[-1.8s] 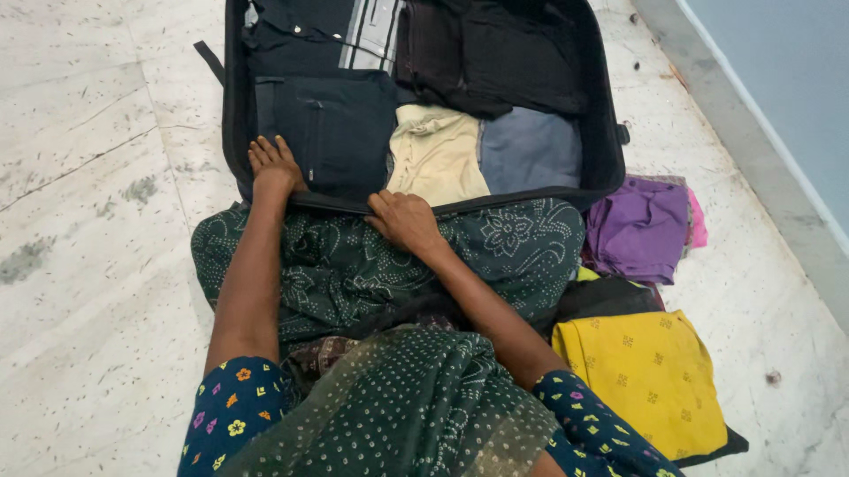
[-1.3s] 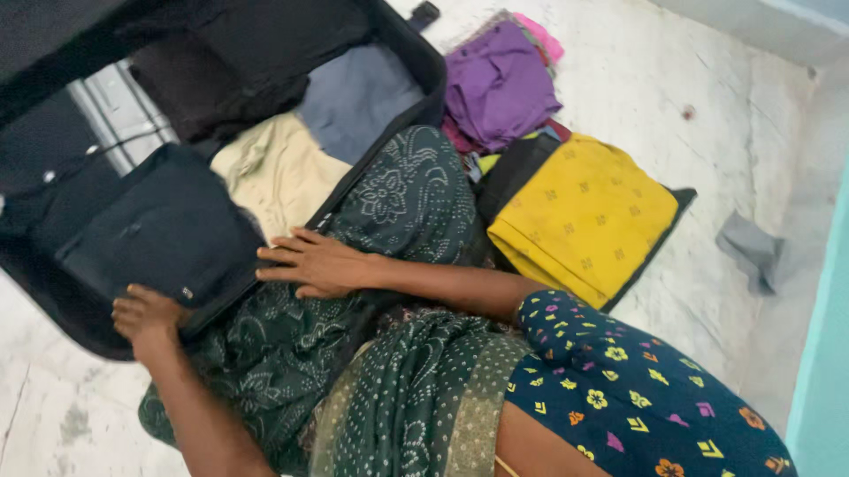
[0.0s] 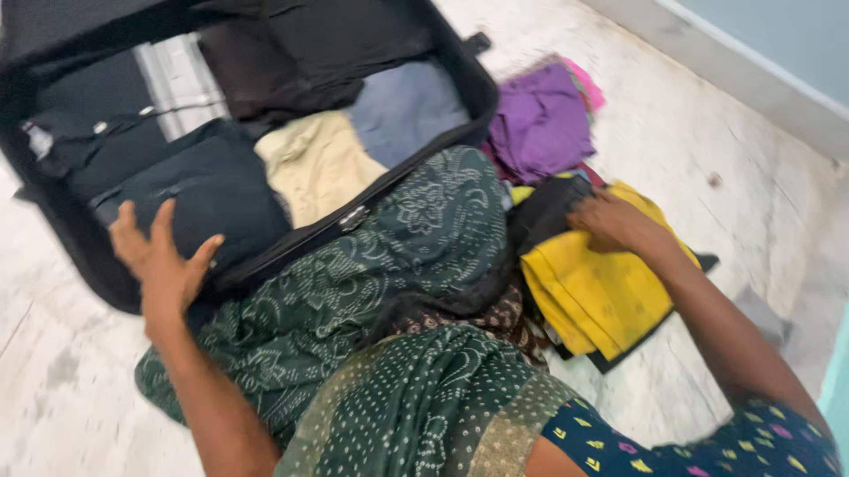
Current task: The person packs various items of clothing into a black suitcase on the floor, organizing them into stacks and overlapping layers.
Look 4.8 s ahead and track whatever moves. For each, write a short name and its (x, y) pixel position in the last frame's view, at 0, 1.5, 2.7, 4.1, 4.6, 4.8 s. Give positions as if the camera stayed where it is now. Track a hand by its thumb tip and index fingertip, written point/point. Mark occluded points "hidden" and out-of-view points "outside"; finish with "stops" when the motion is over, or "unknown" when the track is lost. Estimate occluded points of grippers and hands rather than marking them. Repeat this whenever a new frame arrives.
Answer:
yellow patterned folded cloth: (604, 278) (278, 84) (300, 153) stops
left hand: (224, 242)/(170, 205) (213, 129)/(168, 73) (304, 229)/(284, 185) (285, 199)/(247, 175) (281, 222)/(258, 201) (300, 203)/(265, 149)
right hand: (593, 244)/(570, 223) (355, 9)/outside (371, 191)/(329, 167) (354, 176)/(363, 165) (358, 177)/(358, 164) (360, 189)/(360, 183)

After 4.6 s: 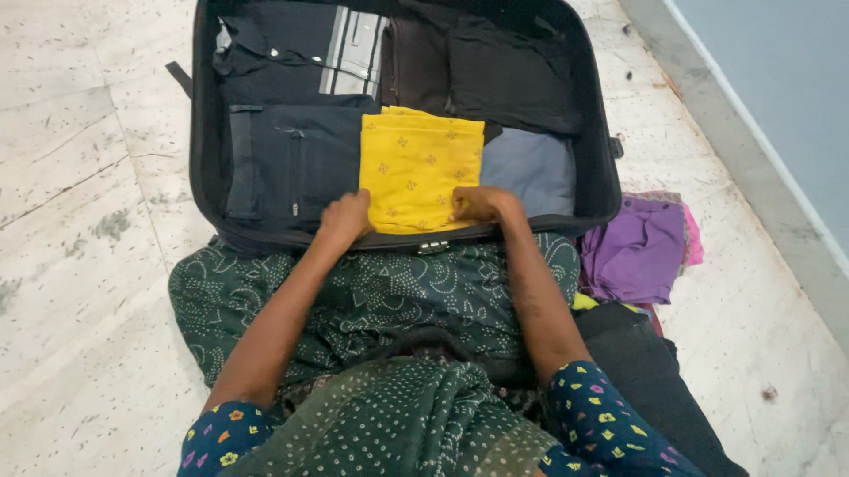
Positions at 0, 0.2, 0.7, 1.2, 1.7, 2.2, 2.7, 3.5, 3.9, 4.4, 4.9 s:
yellow patterned folded cloth: (419, 171) (419, 175) (420, 178) (430, 176) (409, 151) stops
folded charcoal black trousers: (650, 384) (650, 384) (650, 384) (650, 384) (650, 384) (631, 405) (629, 421) (732, 389) (526, 292) (450, 283) (500, 107)
left hand: (370, 225)/(362, 198) (398, 220)/(398, 163) (401, 220)/(419, 161) (377, 223)/(413, 180) (388, 219)/(410, 190) (399, 208)/(414, 193) (382, 216)/(402, 200) (469, 266)/(485, 236) (425, 278)/(455, 271) (382, 287)/(389, 253) (451, 115)/(436, 88)
right hand: (454, 223)/(459, 211) (448, 232)/(450, 227) (451, 216)/(451, 211) (459, 234)/(445, 177) (618, 304)/(626, 292) outside (662, 474)/outside (835, 411)/outside (714, 312)/(732, 250) (554, 269)/(563, 245) (577, 113)/(589, 92)

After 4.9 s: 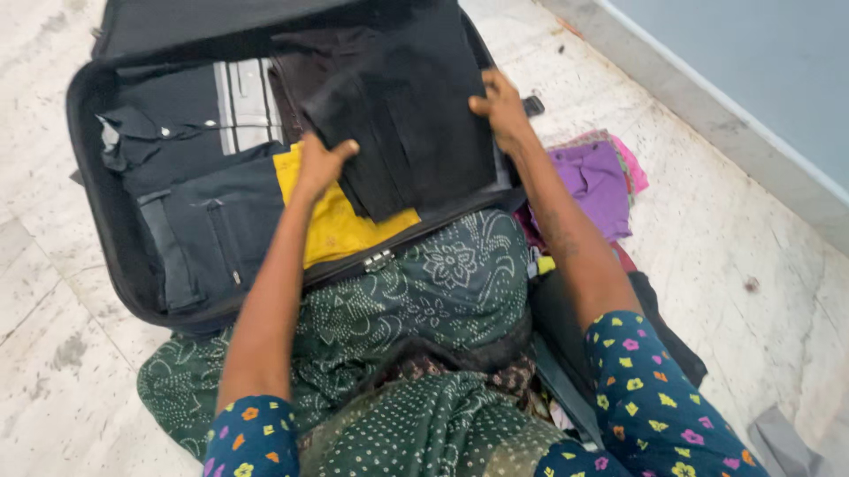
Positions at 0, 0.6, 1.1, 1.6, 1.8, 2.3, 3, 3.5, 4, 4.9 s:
folded charcoal black trousers: (402, 119) (423, 158) (428, 157) (428, 155) (428, 159) (432, 166) stops
left hand: (355, 145)/(332, 125) (395, 208)/(368, 168) (407, 208)/(356, 154) (421, 228)/(426, 171) (421, 241)/(424, 187) (413, 239)/(423, 183) (422, 162)/(393, 116) (423, 171)/(391, 116) (416, 223)/(392, 148) (412, 238)/(400, 183)
right hand: (471, 102)/(474, 79) (466, 169)/(479, 117) (467, 166)/(473, 137) (459, 222)/(439, 162) (460, 222)/(440, 163) (433, 140)/(429, 112) (437, 132)/(434, 102) (452, 168)/(442, 119) (477, 213)/(449, 147) (465, 196)/(464, 164)

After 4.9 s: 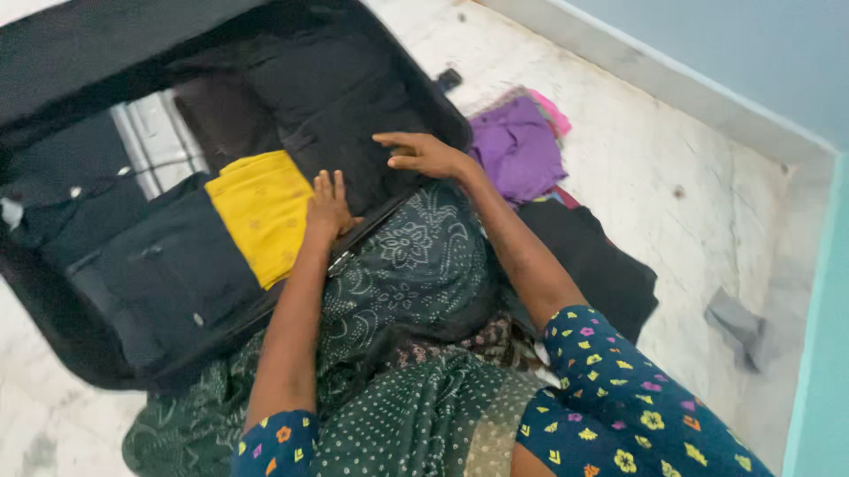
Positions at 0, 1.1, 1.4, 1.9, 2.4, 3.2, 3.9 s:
folded deep black trousers: (590, 265) (590, 265) (590, 246) (704, 232) (316, 403) outside (267, 410)
left hand: (364, 220)/(336, 169) (356, 214)/(327, 175) (354, 218)/(327, 178) (394, 194)/(388, 173) (313, 313)/(352, 282) (198, 476)/(217, 424) (263, 417)/(251, 403)
right hand: (399, 163)/(389, 132) (488, 259)/(508, 210) (506, 234)/(524, 215) (773, 241)/(720, 204) (409, 367)/(371, 325) (347, 301)/(327, 280) (368, 289)/(354, 268)

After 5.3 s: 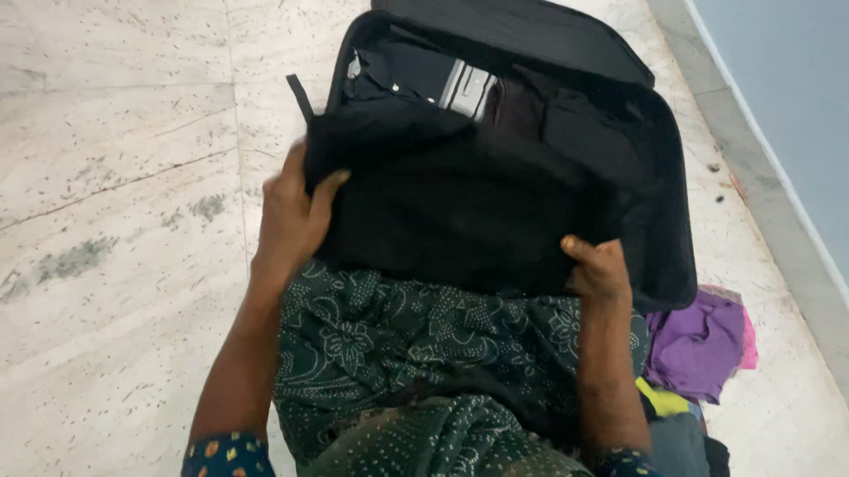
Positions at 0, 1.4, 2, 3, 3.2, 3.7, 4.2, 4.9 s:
folded deep black trousers: (464, 205) (443, 72) (445, 81) (426, 100) stops
folded grey-blue jeans: (674, 447) (674, 447) (674, 447) (674, 447) (674, 447) (674, 447) (674, 447) outside
left hand: (341, 172)/(323, 143) (424, 68)/(399, 33) (437, 49)/(412, 14) unknown
right hand: (562, 244)/(568, 198) (468, 85)/(482, 64) (468, 84)/(481, 65) (611, 261)/(608, 238) (691, 389)/(709, 372) (650, 476)/outside (600, 399)/(633, 392) outside

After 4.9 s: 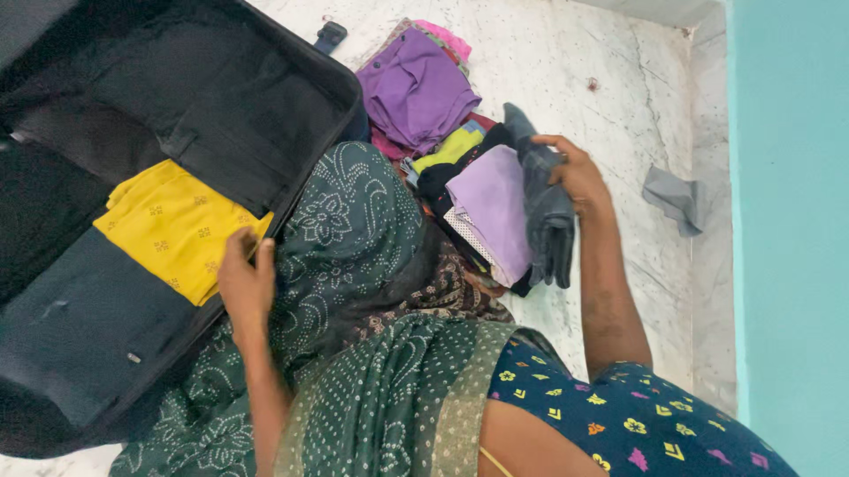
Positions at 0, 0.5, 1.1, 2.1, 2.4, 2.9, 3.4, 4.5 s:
folded grey-blue jeans: (544, 199) (325, 250) (237, 321) (289, 334) (295, 332) (288, 319) (280, 319) (30, 112)
left hand: (266, 242)/(249, 237) (302, 246)/(329, 216) (179, 351)/(219, 309) (257, 416)/(219, 396) (263, 408)/(230, 387) (254, 394)/(223, 376) (248, 395)/(209, 374) (8, 166)/outside
right hand: (552, 181)/(535, 141) (401, 312)/(336, 306) (293, 206)/(267, 187) (374, 264)/(336, 241) (370, 261)/(339, 241) (369, 249)/(342, 231) (362, 244)/(334, 223) (110, 78)/(99, 30)

